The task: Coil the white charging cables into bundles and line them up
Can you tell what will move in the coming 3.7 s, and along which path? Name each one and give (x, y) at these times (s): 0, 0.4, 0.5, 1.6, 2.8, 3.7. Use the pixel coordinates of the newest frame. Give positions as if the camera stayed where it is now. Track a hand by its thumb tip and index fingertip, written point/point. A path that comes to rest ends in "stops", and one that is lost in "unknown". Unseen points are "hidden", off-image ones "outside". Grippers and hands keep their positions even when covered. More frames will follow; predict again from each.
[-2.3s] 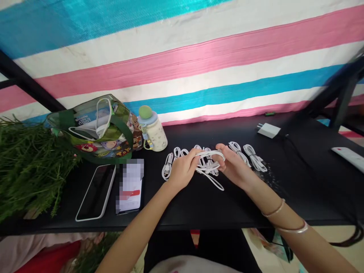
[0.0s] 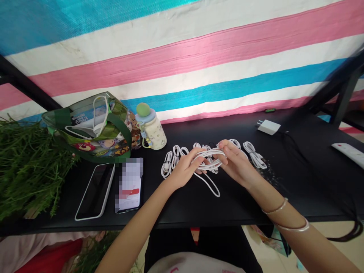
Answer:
white charging cable: (208, 160) (206, 161) (205, 162) (194, 154) (201, 161) (204, 166)
left hand: (206, 156)/(210, 153) (199, 149)/(205, 154) (197, 149)/(203, 155) (183, 140)/(188, 150) (203, 156)/(202, 152) (204, 160)/(208, 158)
right hand: (224, 146)/(220, 149) (219, 149)/(214, 153) (217, 150)/(211, 154) (198, 186)/(208, 190) (209, 154)/(208, 158) (206, 163)/(198, 161)

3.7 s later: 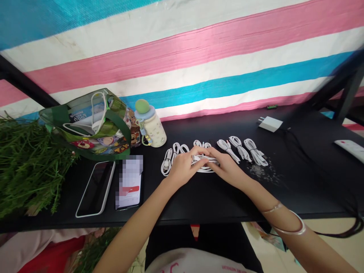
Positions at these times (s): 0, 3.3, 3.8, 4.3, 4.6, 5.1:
right hand: (206, 160)/(198, 158) (204, 158)/(201, 158) (204, 158)/(201, 158) (202, 157)/(198, 159) (204, 155)/(201, 155) (208, 151)/(206, 153)

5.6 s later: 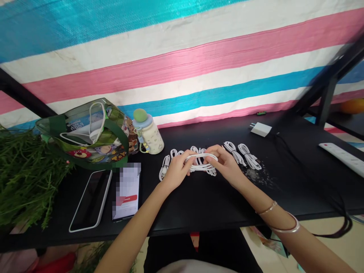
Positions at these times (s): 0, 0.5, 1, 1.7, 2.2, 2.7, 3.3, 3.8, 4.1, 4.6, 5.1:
left hand: (195, 157)/(201, 158) (192, 157)/(198, 158) (195, 156)/(199, 157) (201, 165)/(206, 158) (194, 163)/(202, 159) (193, 162)/(202, 159) (191, 157)/(198, 156) (198, 162)/(205, 160) (195, 164)/(204, 159) (190, 158)/(190, 157) (196, 161)/(196, 161)
right hand: (206, 156)/(205, 155) (209, 155)/(204, 155) (215, 158)/(205, 151) (211, 161)/(207, 156) (208, 159)/(201, 158) (207, 158)/(199, 155) (207, 159)/(206, 155) (208, 161)/(205, 157) (208, 159)/(205, 157) (217, 150)/(217, 150) (224, 147)/(221, 145)

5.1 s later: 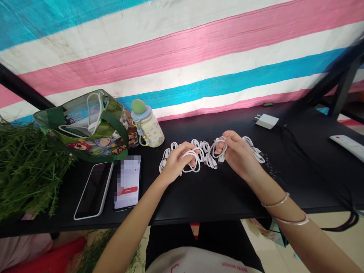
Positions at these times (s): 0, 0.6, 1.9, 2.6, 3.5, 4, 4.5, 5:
white charging cable: (198, 158) (201, 160) (204, 160) (202, 160) (203, 163) (203, 162) (206, 165) (208, 163)
left hand: (196, 153)/(195, 154) (205, 159)/(208, 157) (202, 165)/(205, 161) (202, 163)/(205, 160) (203, 161)/(208, 154) (202, 161)/(206, 155) (203, 163)/(208, 156) (203, 167)/(209, 158)
right hand: (225, 139)/(223, 137) (208, 157)/(205, 143) (215, 148)/(214, 143) (217, 150)/(214, 145) (217, 153)/(208, 145) (216, 152)/(209, 146) (217, 150)/(208, 144) (219, 144)/(211, 139)

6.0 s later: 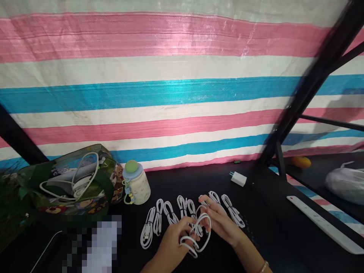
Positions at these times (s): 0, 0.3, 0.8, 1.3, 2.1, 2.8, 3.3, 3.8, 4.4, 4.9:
white charging cable: (197, 235) (197, 237) (194, 228) (187, 224) (178, 224) (179, 223) (182, 218) (182, 216) (184, 217) (185, 221)
left hand: (196, 240)/(199, 227) (193, 241)/(200, 230) (188, 229)/(196, 222) (189, 230)/(191, 216) (187, 222)/(190, 220) (188, 225)/(192, 224) (188, 222)/(189, 220) (179, 211)/(186, 210) (180, 213)/(179, 232) (183, 219)/(185, 234)
right hand: (206, 208)/(198, 203) (207, 211)/(197, 207) (211, 209)/(203, 202) (193, 206)/(195, 204) (178, 214)/(174, 207) (179, 214)/(174, 207) (182, 218)/(179, 205) (186, 208)/(184, 201) (181, 217)/(178, 215) (183, 223)/(175, 225)

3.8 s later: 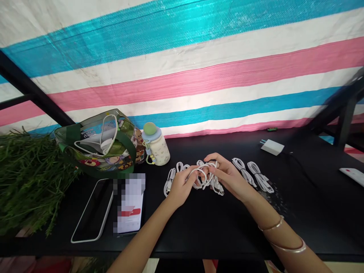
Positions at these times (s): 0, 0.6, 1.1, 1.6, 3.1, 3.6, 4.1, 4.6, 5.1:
left hand: (199, 170)/(205, 171) (200, 173)/(199, 188) (202, 178)/(204, 190) (198, 173)/(203, 173) (188, 163)/(187, 165) (188, 161)/(188, 162) (190, 162)/(192, 164) (200, 168)/(204, 172) (200, 171)/(198, 171)
right hand: (209, 166)/(205, 162) (204, 174)/(199, 173) (206, 179)/(196, 181) (203, 178)/(195, 177) (210, 156)/(214, 159) (214, 155)/(211, 156) (210, 160)/(213, 158) (207, 166)/(204, 167) (202, 173)/(200, 167)

